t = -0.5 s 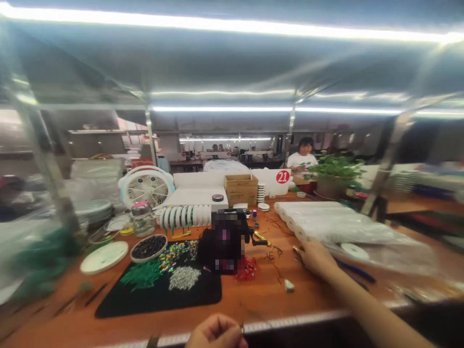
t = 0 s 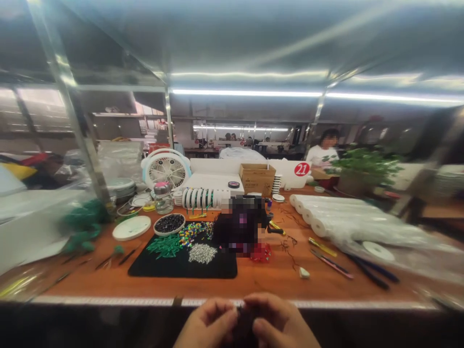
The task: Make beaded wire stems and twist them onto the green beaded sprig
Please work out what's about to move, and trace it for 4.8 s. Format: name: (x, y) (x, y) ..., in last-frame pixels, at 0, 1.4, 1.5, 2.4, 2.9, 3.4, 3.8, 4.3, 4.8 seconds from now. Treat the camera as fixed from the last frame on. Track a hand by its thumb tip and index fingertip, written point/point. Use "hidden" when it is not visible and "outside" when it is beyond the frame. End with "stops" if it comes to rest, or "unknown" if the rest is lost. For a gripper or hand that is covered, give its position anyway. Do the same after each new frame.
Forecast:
thin wire stem with red bead: (240, 308) outside (247, 347) (254, 332) (249, 335) (244, 326) (240, 330) (239, 323) (238, 332)
left hand: (237, 310)/(234, 315) outside outside outside outside (241, 338)/outside (238, 339)/outside (237, 329)/outside (235, 322)/(227, 346)
right hand: (253, 322)/(243, 311) outside (256, 347)/outside (254, 331)/(262, 345) (255, 321)/(258, 335) (245, 339)/(240, 343) (243, 336)/outside (243, 328)/(238, 341) (244, 330)/(238, 345)

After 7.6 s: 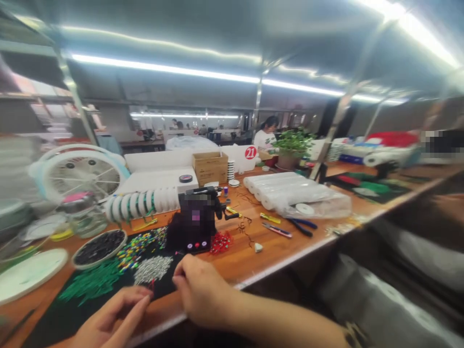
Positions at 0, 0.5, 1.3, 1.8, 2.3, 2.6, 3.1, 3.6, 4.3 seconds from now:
thin wire stem with red bead: (153, 284) (163, 288) (180, 295) (160, 220) (157, 201) (158, 205) (159, 213) stops

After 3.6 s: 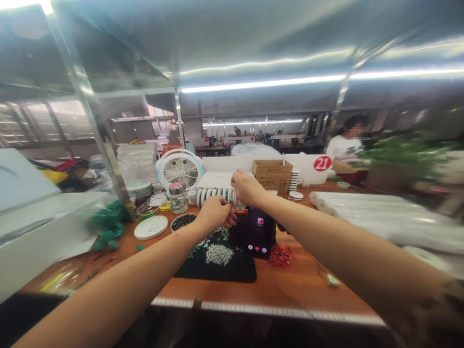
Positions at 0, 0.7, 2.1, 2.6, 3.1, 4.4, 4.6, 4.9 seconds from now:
black winder crank handle: hidden hidden hidden (296, 220) (282, 207) (299, 228) stops
left hand: (232, 207)/(234, 212) (234, 207)/(236, 211) (234, 212)/(233, 214) (223, 259)/(223, 252) unknown
right hand: (234, 184)/(232, 183) (234, 184)/(232, 183) (235, 187)/(229, 184) (295, 220)/(290, 222) (276, 200)/(279, 215) (298, 255)/(290, 252) (292, 251)/(280, 248) (281, 249)/(269, 245)

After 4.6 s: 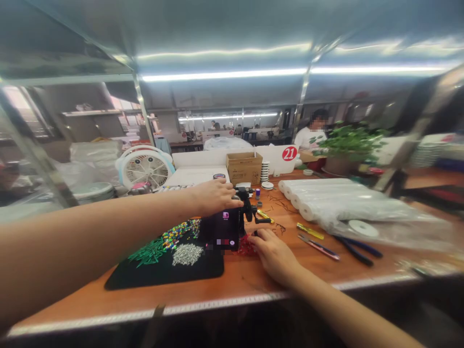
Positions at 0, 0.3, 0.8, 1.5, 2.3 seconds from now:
black smartphone: (225, 224) (223, 226) (215, 225) (211, 221) (233, 221)
left hand: (227, 206)/(243, 207) (225, 208)/(240, 211) (214, 202)/(229, 206) (209, 202)/(223, 203) (236, 204)/(247, 205)
right hand: (258, 244)/(247, 242) (248, 243)/(238, 241) (254, 242)/(247, 245) (243, 244)/(240, 250) (260, 244)/(261, 252)

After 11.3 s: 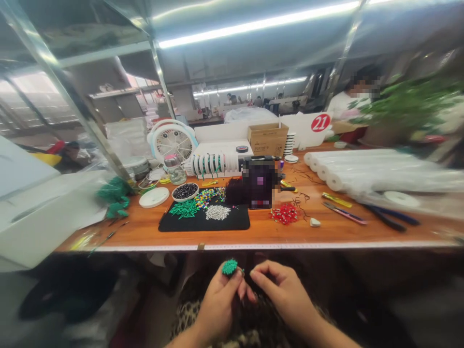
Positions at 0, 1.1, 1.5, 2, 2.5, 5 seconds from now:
green beaded sprig: (230, 267) (229, 264) (227, 265) (232, 266) (235, 273) (223, 275)
left hand: (243, 270)/(242, 289) (241, 269)/(231, 286) (243, 270)/(234, 285) (244, 273)/(235, 285) (247, 277)/(241, 284) (244, 276)/(245, 294)
right hand: (251, 273)/(252, 289) (251, 286)/(256, 298) (249, 287)/(253, 302) (249, 270)/(251, 283) (247, 286)/(244, 294) (243, 293)/(252, 304)

